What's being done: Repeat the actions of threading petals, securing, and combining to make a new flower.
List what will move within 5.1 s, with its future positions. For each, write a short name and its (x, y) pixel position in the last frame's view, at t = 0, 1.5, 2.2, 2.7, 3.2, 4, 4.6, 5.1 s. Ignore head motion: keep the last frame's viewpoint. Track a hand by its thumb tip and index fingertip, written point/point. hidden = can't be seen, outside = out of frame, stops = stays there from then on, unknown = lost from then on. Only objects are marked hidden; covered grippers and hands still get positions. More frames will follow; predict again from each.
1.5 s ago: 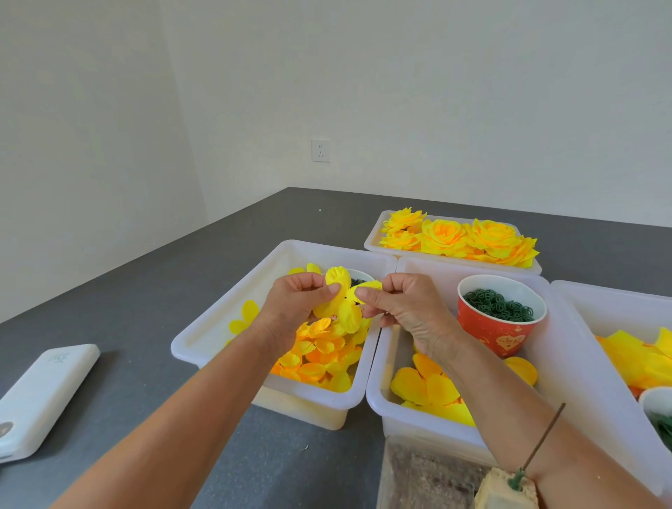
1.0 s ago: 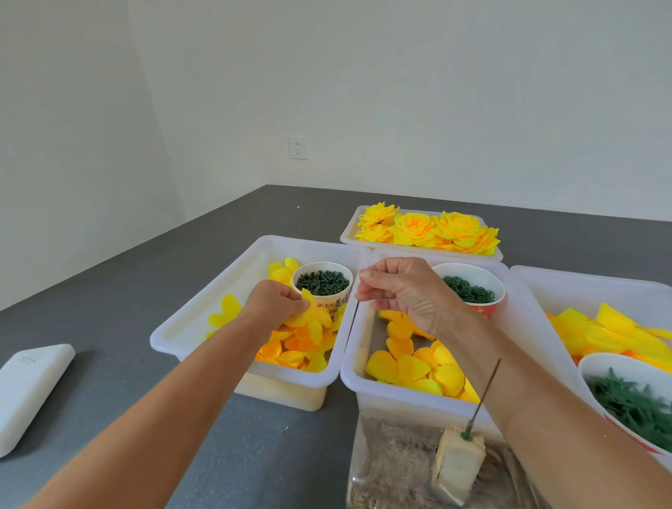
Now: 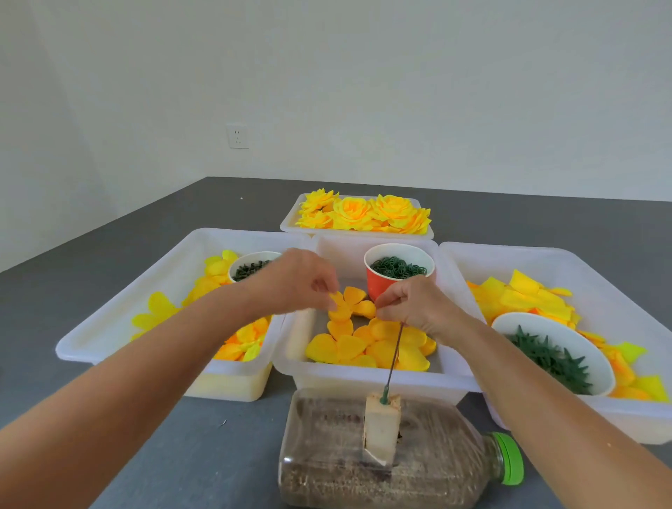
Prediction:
rounded yellow fabric petal layer: (397, 338) (366, 327) (370, 314) (364, 280) (340, 275) (334, 266) (355, 295) (356, 293)
rounded yellow fabric petal layer: hidden (376, 329) (379, 316) (379, 288) (386, 293) (390, 282) (385, 286) (394, 346)
left hand: (334, 305)/(333, 295) (360, 313)/(369, 301) (367, 300)/(365, 295) (352, 269)/(350, 279) (336, 257)/(325, 262) (334, 251)/(328, 256) (359, 279)/(362, 269) (347, 268)/(352, 271)
right hand: (374, 314)/(373, 306) (365, 315)/(359, 299) (370, 298)/(387, 298) (380, 274)/(391, 287) (385, 270)/(406, 285) (397, 268)/(400, 271) (383, 271)/(380, 274) (377, 349)/(375, 318)

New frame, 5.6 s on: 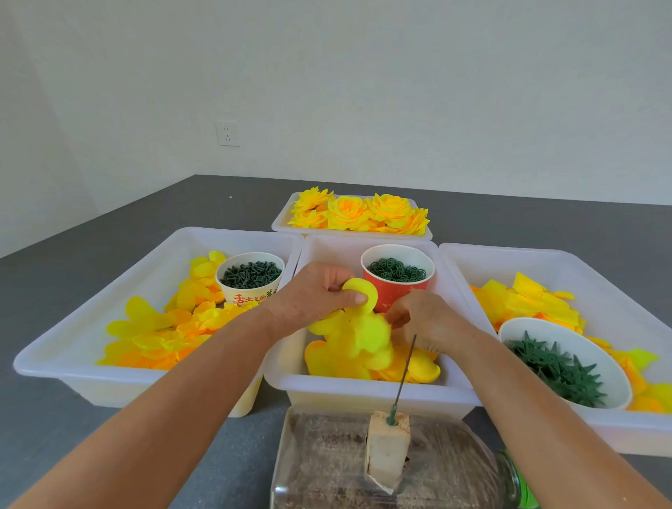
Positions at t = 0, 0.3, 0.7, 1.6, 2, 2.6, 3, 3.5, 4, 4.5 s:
rounded yellow fabric petal layer: (353, 319) (346, 336) (363, 354) stops
pointed yellow-orange fabric petal stack: hidden hidden hidden hidden (526, 301) (543, 275) (500, 260) (465, 281) (454, 300) (458, 306)
left hand: (364, 297)/(362, 301) (363, 312)/(367, 304) (358, 306)/(367, 298) (433, 264)/(437, 277) (459, 273)/(464, 285) (448, 272)/(454, 285) (460, 256)/(456, 252) (459, 264)/(459, 264) (464, 266)/(462, 272) (460, 276)/(458, 277)
right hand: (386, 335)/(377, 326) (383, 341)/(382, 324) (388, 318)/(381, 315) (537, 273)/(531, 275) (544, 319)/(564, 317) (564, 277)/(559, 277) (513, 258)/(514, 261) (480, 264)/(469, 272) (457, 288)/(482, 301) (466, 280)/(462, 279)

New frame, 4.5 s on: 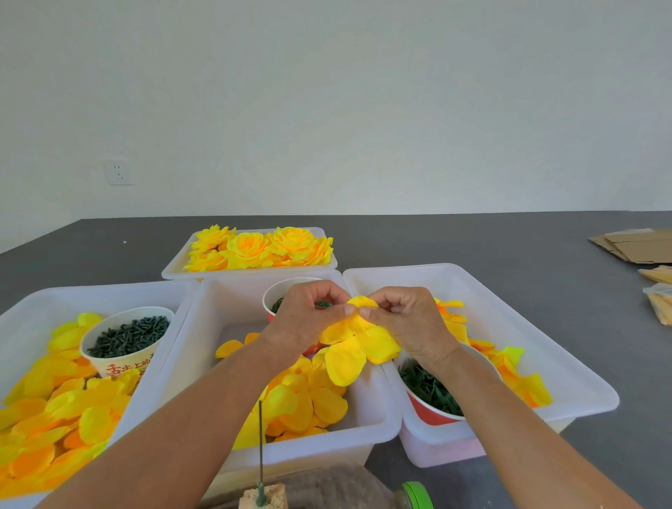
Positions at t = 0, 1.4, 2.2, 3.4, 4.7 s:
pointed yellow-orange fabric petal stack: (355, 336) (356, 325) (347, 338) (353, 322) (361, 307)
left hand: (354, 304)/(352, 306) (348, 302)/(348, 288) (366, 300)/(362, 303) (353, 302)/(347, 300) (336, 299)/(333, 302)
right hand: (359, 308)/(356, 308) (365, 316)/(364, 286) (353, 318)/(364, 323) (360, 301)/(363, 300) (378, 281)/(379, 281)

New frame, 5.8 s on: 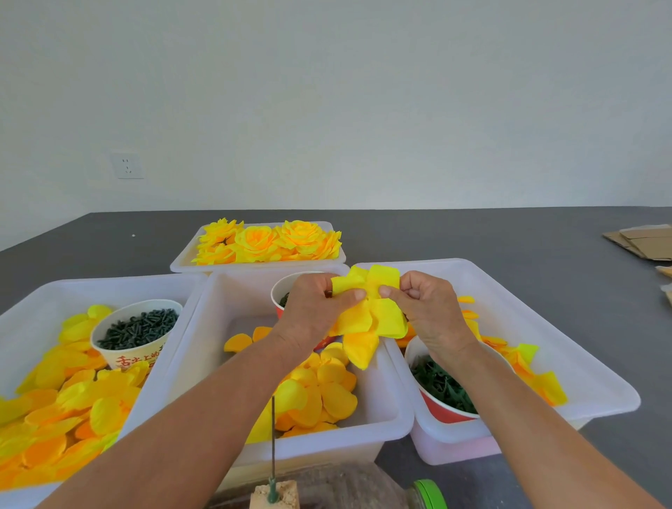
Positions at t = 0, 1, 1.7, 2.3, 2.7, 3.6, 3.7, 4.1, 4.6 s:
pointed yellow-orange fabric petal stack: (369, 310) (412, 322) (412, 322) (412, 322) (412, 322) (412, 322) (412, 322) (412, 322) hidden
pointed yellow fabric petal layer: hidden (445, 273) (366, 288) (345, 260) (327, 255) (370, 285) (389, 275) (416, 298) (407, 311)
pointed yellow fabric petal layer: hidden (445, 278) (376, 295) (390, 284) (415, 290) (389, 291) (402, 285) (418, 304) (409, 316)
left hand: (363, 285)/(362, 288) (356, 267)/(364, 274) (368, 288)/(359, 284) (341, 259)/(351, 262) (320, 256)/(331, 254) (355, 283)/(354, 283) (354, 287)/(355, 288) (346, 280)/(353, 293) (333, 269)/(339, 281)
right hand: (378, 287)/(398, 301) (462, 274)/(468, 294) (379, 292)/(411, 300) (401, 282)/(413, 270) (436, 287)/(418, 269) (392, 279)/(392, 279) (411, 272)/(410, 274) (440, 283)/(437, 289) (408, 279)/(408, 285)

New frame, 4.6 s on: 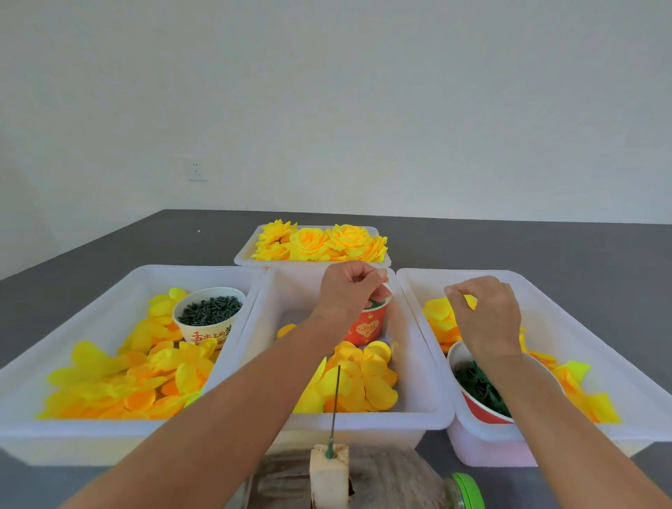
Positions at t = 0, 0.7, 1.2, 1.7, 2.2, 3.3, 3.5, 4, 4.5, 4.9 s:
small green plastic flower piece: hidden hidden hidden hidden (217, 309) (336, 309) (351, 311) (353, 342) (356, 344) (339, 356)
left hand: (381, 270)/(387, 282) (242, 270)/(246, 281) (211, 311)/(214, 310) (217, 311)/(223, 309) (223, 298)/(224, 298) (348, 316)/(340, 304) (357, 322)/(354, 303) (351, 398)/(348, 374) (350, 390)/(349, 385) (353, 395)/(351, 396)
right hand: (453, 286)/(453, 292) (317, 290)/(322, 308) (331, 300)/(331, 312) (336, 297)/(335, 307) (334, 295)/(333, 302) (333, 307)/(328, 305) (353, 295)/(345, 303) (360, 352)/(348, 335) (357, 368)/(347, 330) (332, 375)/(328, 342)

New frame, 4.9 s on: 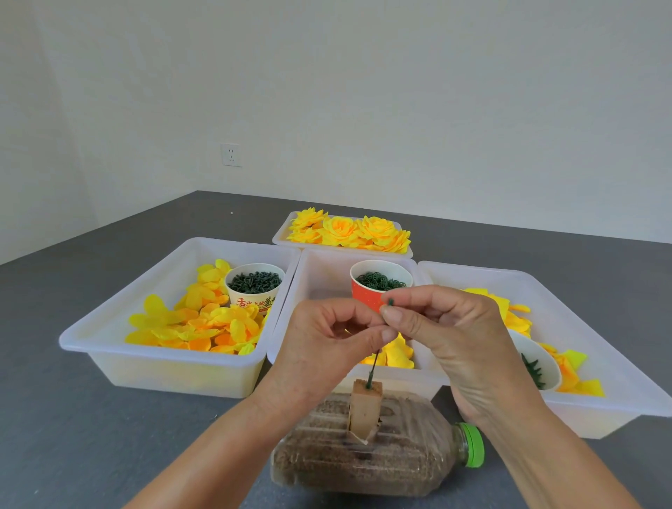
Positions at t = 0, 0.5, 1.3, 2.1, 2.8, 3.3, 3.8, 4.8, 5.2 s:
small green plastic flower piece: (390, 304) (381, 332) (369, 379) stops
small yellow five-lobed fabric petal: hidden hidden hidden hidden hidden (248, 294) (276, 281) (239, 330) (239, 330)
left hand: (397, 335)/(394, 336) (386, 359)/(381, 354) (381, 362)/(375, 361) (369, 338)/(358, 348) (235, 321)/(235, 309) (226, 293)/(236, 302) (278, 290)/(270, 292) (201, 334)/(195, 329) (207, 326)/(175, 321)
right hand: (383, 318)/(382, 293) (371, 344)/(376, 328) (365, 379)/(360, 366) (359, 382)/(366, 378) (360, 384)/(366, 377) (360, 384)/(365, 375) (358, 383)/(366, 375) (363, 385)/(364, 375) (358, 382)/(363, 374)

